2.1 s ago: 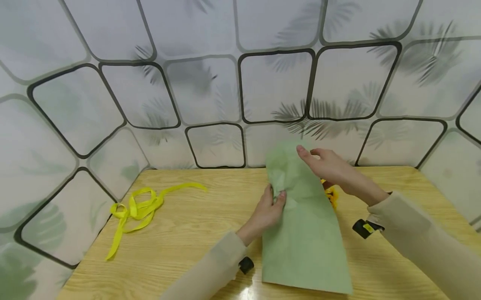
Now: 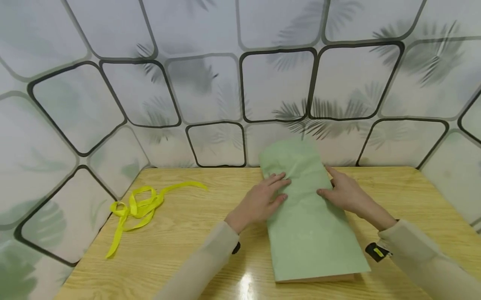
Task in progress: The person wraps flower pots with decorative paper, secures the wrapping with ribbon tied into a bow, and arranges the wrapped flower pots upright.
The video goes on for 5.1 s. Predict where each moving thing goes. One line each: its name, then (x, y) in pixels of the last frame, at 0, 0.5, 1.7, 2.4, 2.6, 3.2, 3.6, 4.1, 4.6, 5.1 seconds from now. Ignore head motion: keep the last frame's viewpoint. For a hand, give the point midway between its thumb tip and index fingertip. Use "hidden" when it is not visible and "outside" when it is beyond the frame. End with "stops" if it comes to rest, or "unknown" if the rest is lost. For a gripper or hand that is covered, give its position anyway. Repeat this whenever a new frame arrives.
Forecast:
green and peach wrapping paper: (307, 212) (314, 216) (308, 187) (296, 186) (294, 187) (290, 189) stops
pot of yellow sunflowers: (319, 173) (311, 162) (271, 161) (269, 161) (271, 156) (268, 161) (264, 160) (263, 162) (270, 161) (270, 162)
left hand: (289, 187) (290, 188) (286, 193) (277, 194) (269, 185) (237, 180) (236, 192) (238, 197) (238, 190) (239, 183)
right hand: (320, 176) (320, 183) (296, 200) (290, 199) (290, 198) (277, 195) (274, 197) stops

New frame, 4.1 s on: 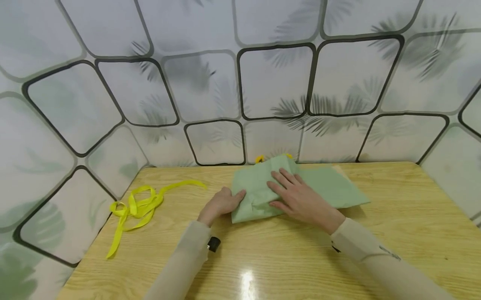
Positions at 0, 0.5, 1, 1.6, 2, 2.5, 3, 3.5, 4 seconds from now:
left hand: (237, 196) (238, 189) (239, 181) (236, 182) (237, 180) (247, 187) (231, 190) (254, 201) (251, 195)

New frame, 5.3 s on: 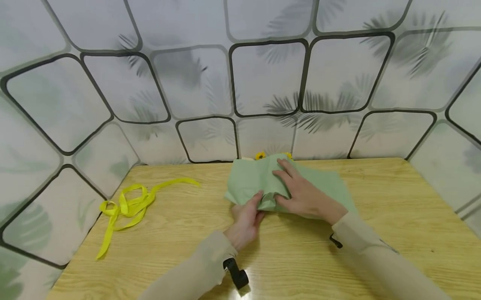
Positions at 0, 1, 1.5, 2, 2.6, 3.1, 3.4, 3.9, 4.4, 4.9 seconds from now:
green and peach wrapping paper: (283, 186) (280, 189) (279, 190) (282, 193) (283, 193) (284, 194) (284, 194) (286, 193) (294, 187) (290, 190)
pot of yellow sunflowers: (262, 156) (261, 160) (261, 161) (256, 166) (260, 162) (260, 163) (262, 160) (258, 163) (255, 166) (257, 161)
left hand: (259, 192) (258, 193) (257, 194) (268, 198) (262, 181) (268, 172) (267, 165) (274, 169) (276, 172) (265, 165)
right hand: (273, 183) (274, 192) (272, 192) (273, 192) (272, 193) (271, 193) (271, 192) (279, 188) (281, 185) (284, 188)

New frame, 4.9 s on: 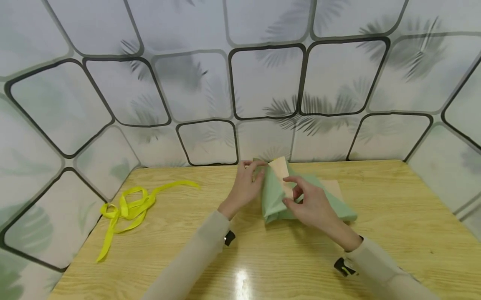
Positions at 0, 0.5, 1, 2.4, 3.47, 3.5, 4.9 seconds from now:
green and peach wrapping paper: (289, 192) (290, 192) (289, 192) (285, 193) (279, 198) (279, 198) (292, 198)
pot of yellow sunflowers: (256, 163) (254, 164) (256, 162) (256, 168) (244, 171) (242, 172) (240, 173)
left hand: (265, 167) (253, 158) (263, 170) (282, 194) (268, 201) stops
right hand: (283, 189) (280, 192) (280, 193) (286, 190) (273, 198) (272, 199) (326, 197)

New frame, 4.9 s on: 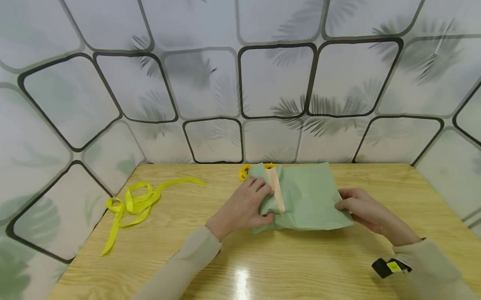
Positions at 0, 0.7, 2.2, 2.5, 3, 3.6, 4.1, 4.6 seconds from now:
green and peach wrapping paper: (298, 198) (297, 199) (273, 201) (268, 201) (265, 203) (267, 200) stops
left hand: (272, 204) (280, 204) (271, 204) (270, 202) (259, 177) stops
right hand: (332, 198) (328, 183) (277, 169) (268, 174) (264, 179) (260, 186) (264, 197) (262, 199)

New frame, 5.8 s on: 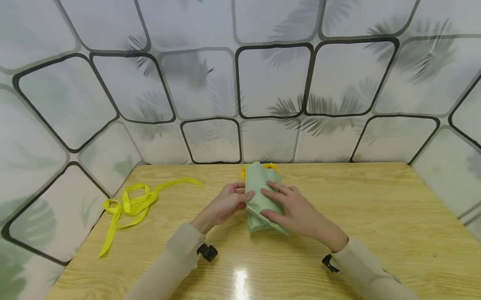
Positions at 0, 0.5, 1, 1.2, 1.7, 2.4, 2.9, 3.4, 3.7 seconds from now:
left hand: (254, 188) (257, 197) (260, 212) (261, 209) (260, 208) (259, 208) (258, 209) (259, 206) (260, 203)
right hand: (263, 201) (261, 201) (265, 204) (266, 206) (266, 205) (267, 205) (266, 203) (269, 205) (271, 205)

